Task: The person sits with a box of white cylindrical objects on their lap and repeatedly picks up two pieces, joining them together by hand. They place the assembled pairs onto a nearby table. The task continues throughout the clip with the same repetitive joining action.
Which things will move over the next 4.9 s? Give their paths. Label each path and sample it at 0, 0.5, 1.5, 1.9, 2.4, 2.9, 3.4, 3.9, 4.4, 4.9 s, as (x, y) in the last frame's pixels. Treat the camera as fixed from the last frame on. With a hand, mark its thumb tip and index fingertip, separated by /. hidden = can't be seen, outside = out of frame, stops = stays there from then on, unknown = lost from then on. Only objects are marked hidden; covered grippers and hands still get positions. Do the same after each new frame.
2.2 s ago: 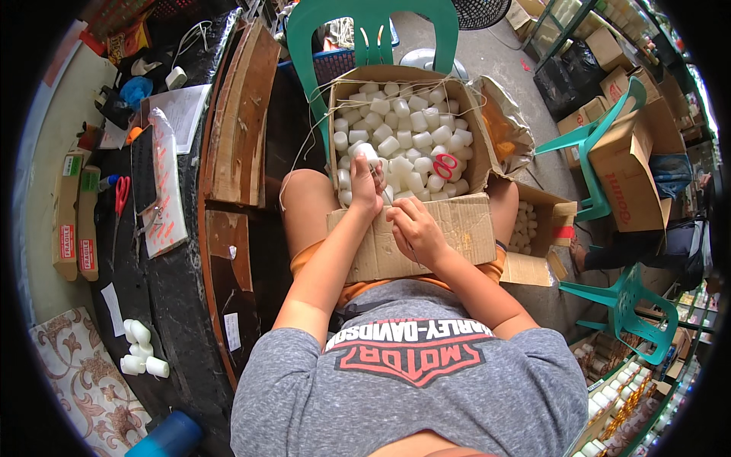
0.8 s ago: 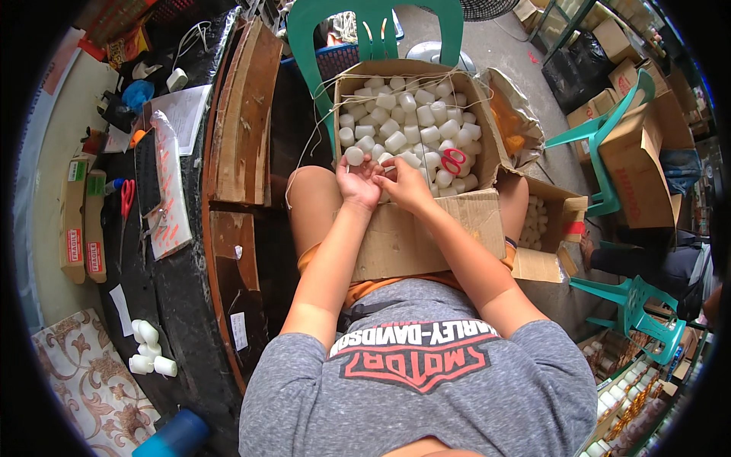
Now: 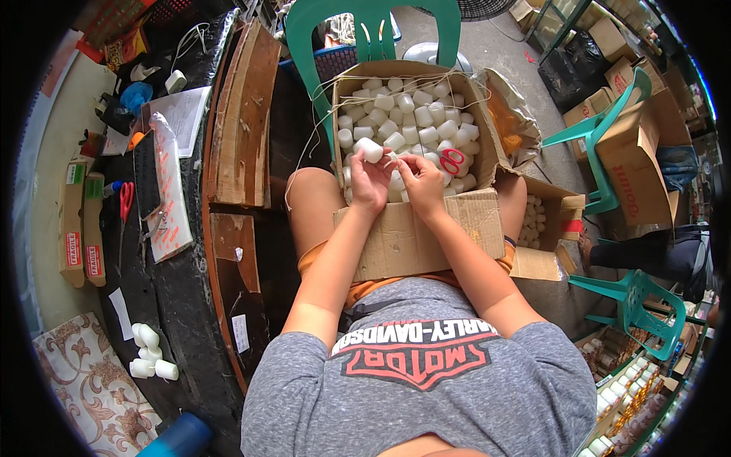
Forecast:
strand of white cylinders: (373, 158) (384, 157) (391, 155) (385, 158) (387, 159) (383, 171) (385, 175) (381, 168) stops
left hand: (357, 150)/(374, 146) (373, 152)/(386, 146) (395, 158)/(384, 138) (383, 152)/(385, 145) (386, 155)/(387, 147) (372, 149)/(371, 145) stops
right hand: (399, 164)/(401, 162) (396, 168)/(398, 165) (403, 165)/(403, 160) (395, 167)/(398, 158) (396, 165)/(406, 156) (385, 147)/(397, 136) (389, 152)/(398, 150) (390, 166)/(390, 162) (395, 160)/(392, 155) (397, 156)/(395, 152)

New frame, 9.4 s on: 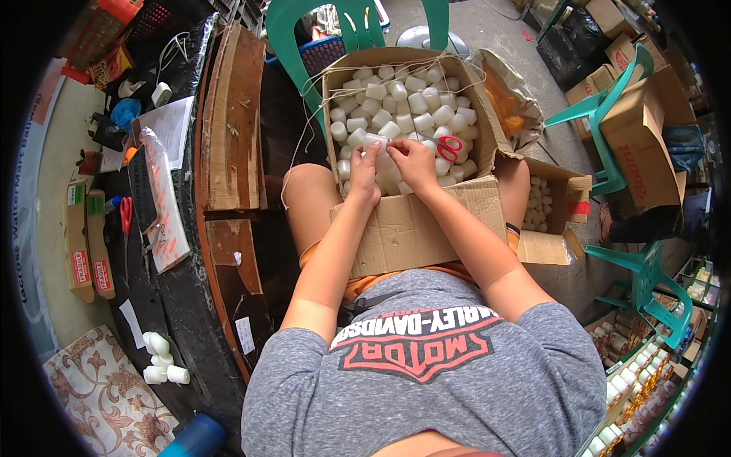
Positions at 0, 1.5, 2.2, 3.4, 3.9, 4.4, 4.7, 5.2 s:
strand of white cylinders: (384, 163) (396, 167) (381, 142) (298, 277) (181, 129) (133, 339) (145, 320) (151, 278)
left hand: (375, 143)/(371, 141) (392, 147)/(392, 145) (351, 109)/(351, 106) unknown
right hand: (389, 149)/(390, 146) (401, 135)/(399, 134) (423, 136)/(422, 136) (417, 134)/(415, 133) (252, 212)/(247, 188) (229, 311)/(206, 289) (165, 320)/(174, 308) (197, 340)/(180, 322)

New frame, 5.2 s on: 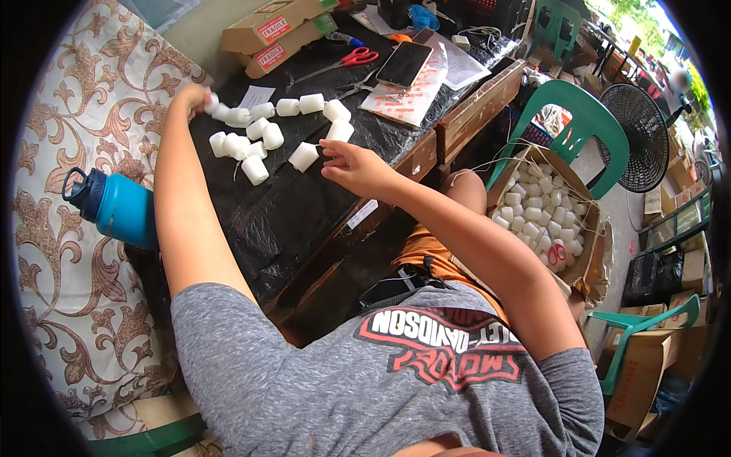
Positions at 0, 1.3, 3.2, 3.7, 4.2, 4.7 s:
strand of white cylinders: (288, 107) (299, 115) (351, 110) stops
length of white string: hidden hidden (603, 215) (579, 246) (608, 289) (598, 276)
left hand: (211, 90)/(209, 101) (263, 108)/(262, 103) (521, 194)/(533, 179) (566, 251)/(584, 244) (555, 225)/(558, 223) (569, 203)/(568, 203)
right hand: (329, 169)/(326, 146) (539, 248)/(535, 243) (610, 257)/(616, 249) (585, 259)/(589, 251) (649, 422)/(651, 421) (650, 407)/(650, 406)

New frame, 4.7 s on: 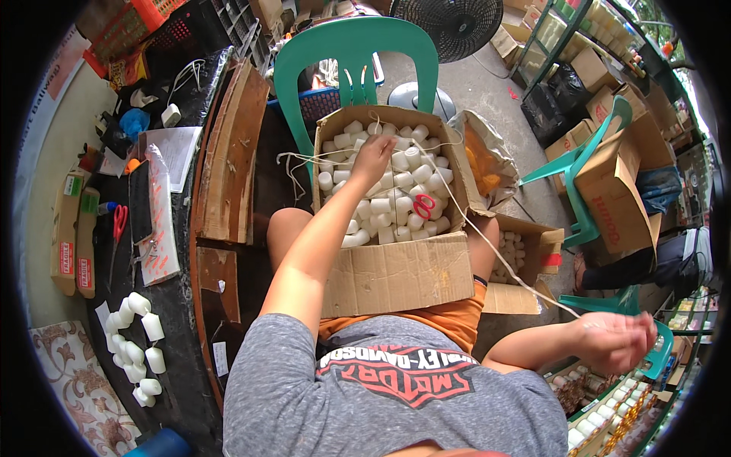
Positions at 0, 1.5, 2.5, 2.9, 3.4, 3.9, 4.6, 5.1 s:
small pink-handled scissors: (423, 205) (414, 206) (382, 211) (389, 208) (387, 209) (393, 210) (439, 169) (439, 169)
length of white string: (471, 223) (376, 197) (366, 198) (368, 198) (372, 199) (366, 198) (391, 196) (404, 190)
left hand: (392, 146)/(392, 145) (347, 204)/(348, 201) (351, 199)/(356, 194) (353, 200)/(359, 196) (358, 202)/(363, 197) (353, 200)/(358, 196) (383, 190)/(384, 192) (399, 186)/(399, 189)
right hand: (641, 331)/(641, 330) (415, 215)/(419, 211) (378, 218)/(380, 206) (384, 211)/(383, 204) (381, 213)/(382, 205) (387, 209)/(390, 200) (398, 190)/(398, 183) (412, 184)/(409, 183)

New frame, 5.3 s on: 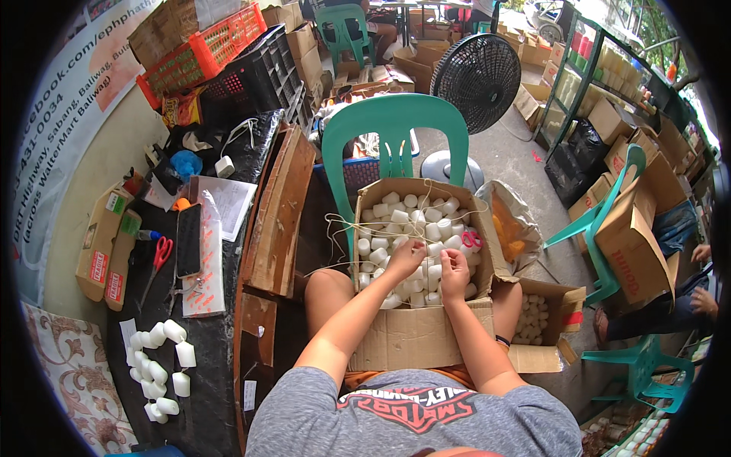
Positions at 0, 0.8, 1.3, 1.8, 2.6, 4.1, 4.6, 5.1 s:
length of white string: (432, 255) (413, 262) (414, 262) (416, 263) (421, 265) (412, 262) (412, 269) (412, 269)
left hand: (424, 251)/(421, 245) (416, 262)/(414, 250) outside unknown
right hand: (443, 252)/(443, 252) (416, 266)/(417, 263) (418, 262)/(420, 260) (420, 262)/(423, 259) (425, 261)/(427, 258) (417, 264)/(414, 259) (413, 270)/(416, 267) (414, 269)/(418, 267)

